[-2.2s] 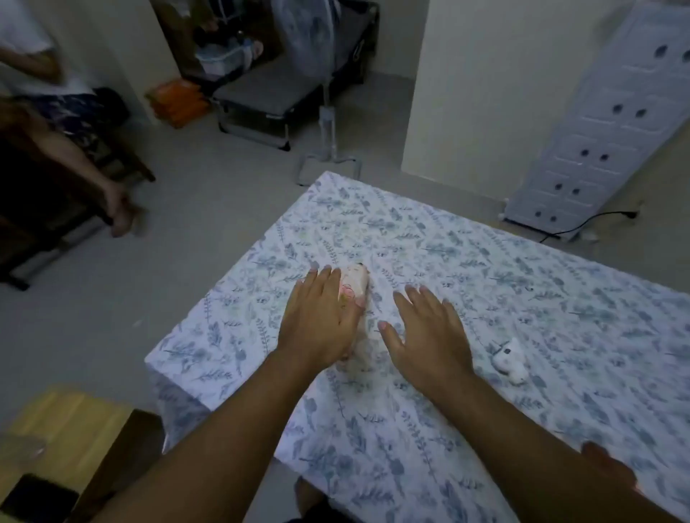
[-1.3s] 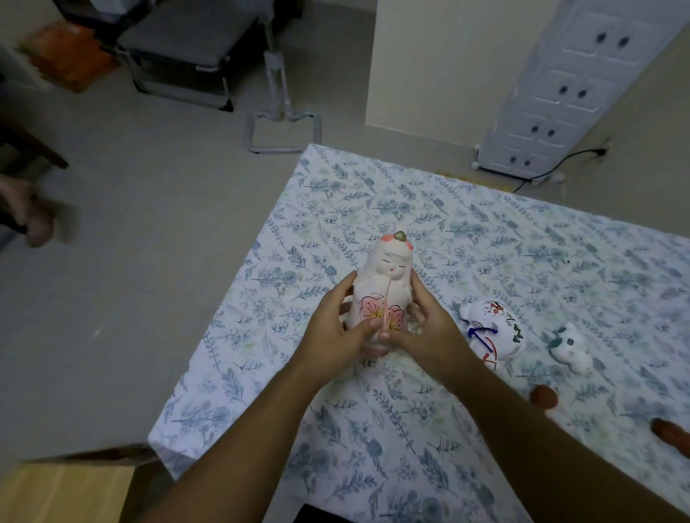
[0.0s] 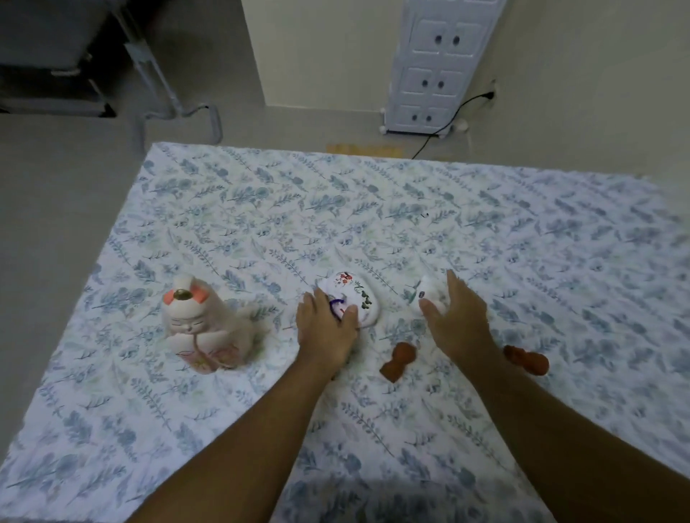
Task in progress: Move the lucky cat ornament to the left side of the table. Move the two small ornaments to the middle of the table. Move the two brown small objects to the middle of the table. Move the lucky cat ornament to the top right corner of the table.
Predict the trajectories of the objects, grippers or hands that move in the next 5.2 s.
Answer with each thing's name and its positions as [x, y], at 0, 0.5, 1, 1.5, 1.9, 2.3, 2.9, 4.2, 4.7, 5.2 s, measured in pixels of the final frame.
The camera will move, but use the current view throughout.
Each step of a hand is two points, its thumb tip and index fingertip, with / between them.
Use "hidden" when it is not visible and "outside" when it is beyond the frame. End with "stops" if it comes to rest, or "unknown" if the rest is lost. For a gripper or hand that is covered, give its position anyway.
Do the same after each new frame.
large cream lucky cat figurine: [205, 327] [205, 327] [205, 327] [205, 327] [205, 327] [205, 327] [205, 327] [205, 327] [216, 318] [324, 259]
white ornament with purple ribbon: [350, 299] [365, 277] [356, 281] [350, 286] stops
small white ornament: [432, 293] [414, 284] [403, 289] [407, 290] [407, 290] [407, 290] [407, 290] [407, 290] [407, 290] hidden
small brown figurine: [398, 361] [398, 361] [398, 361] [398, 361] [411, 354] [402, 368] [365, 361] [364, 367] stops
small brown figurine: [526, 360] [526, 360] [526, 360] [526, 360] [520, 358] [471, 361] [403, 353] hidden [404, 360] [404, 360]
left hand: [350, 305]/[320, 294] [371, 289]/[350, 257] [359, 302]/[349, 276] [412, 355]/[404, 319] [411, 360]/[409, 350] [402, 370]/[400, 359] [386, 378]/[369, 364] [290, 403]/[264, 369] [194, 349]/[169, 306] [273, 305]/[258, 236]
right hand: [423, 301]/[450, 275] [408, 301]/[414, 265] [394, 305]/[403, 268] [451, 345]/[466, 317] [518, 369]/[532, 350] [464, 374]/[468, 353] [405, 367]/[396, 346] [325, 390]/[332, 340] [213, 363]/[190, 306] [285, 320]/[313, 242]

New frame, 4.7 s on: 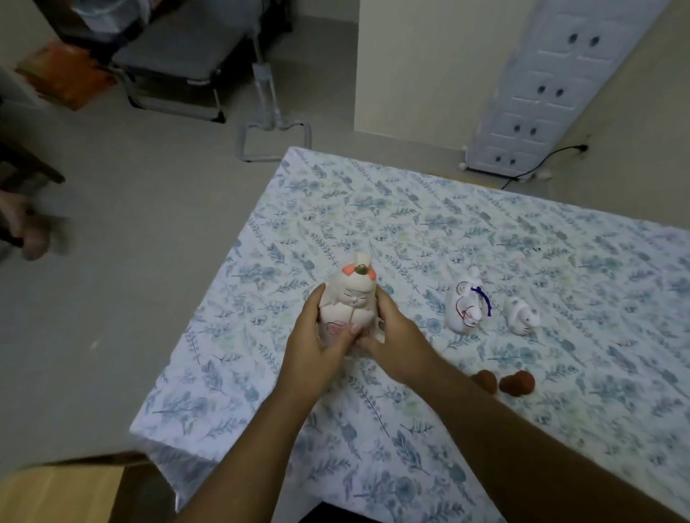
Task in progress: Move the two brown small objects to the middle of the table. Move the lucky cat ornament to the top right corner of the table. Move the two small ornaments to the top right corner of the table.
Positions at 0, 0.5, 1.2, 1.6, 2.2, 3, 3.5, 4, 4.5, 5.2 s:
large cream lucky cat figurine: [350, 304] [490, 262] outside outside outside outside stops
white ornament with purple ribbon: [467, 303] [467, 303] [467, 303] [467, 303] [467, 303] [467, 303] [475, 295] [689, 340] outside outside
small white ornament: [522, 316] hidden hidden hidden hidden hidden [519, 320] outside outside outside
left hand: [361, 322]/[335, 283] [504, 288]/[482, 230] outside outside outside [615, 299]/[586, 271] [488, 313]/[467, 274] outside outside outside
right hand: [357, 342]/[354, 286] [481, 308]/[528, 244] outside outside outside [604, 325]/[611, 297] [511, 333]/[510, 296] outside outside outside

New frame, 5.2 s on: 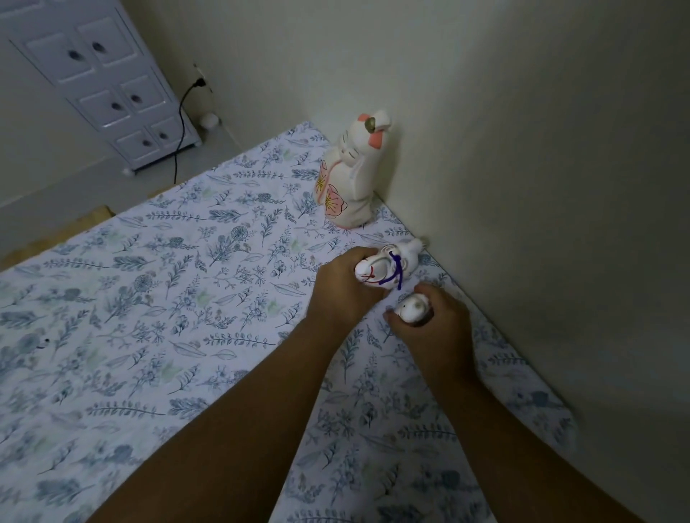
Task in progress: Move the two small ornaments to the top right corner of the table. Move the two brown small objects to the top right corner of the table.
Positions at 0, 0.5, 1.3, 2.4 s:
small brown figurine: outside outside outside [459, 349]
small brown figurine: outside outside outside [497, 367]
left hand: [388, 285]/[381, 258] [278, 371]/[242, 321] outside [459, 363]/[461, 331]
right hand: [384, 319]/[408, 299] [322, 375]/[342, 329] outside [488, 366]/[490, 365]

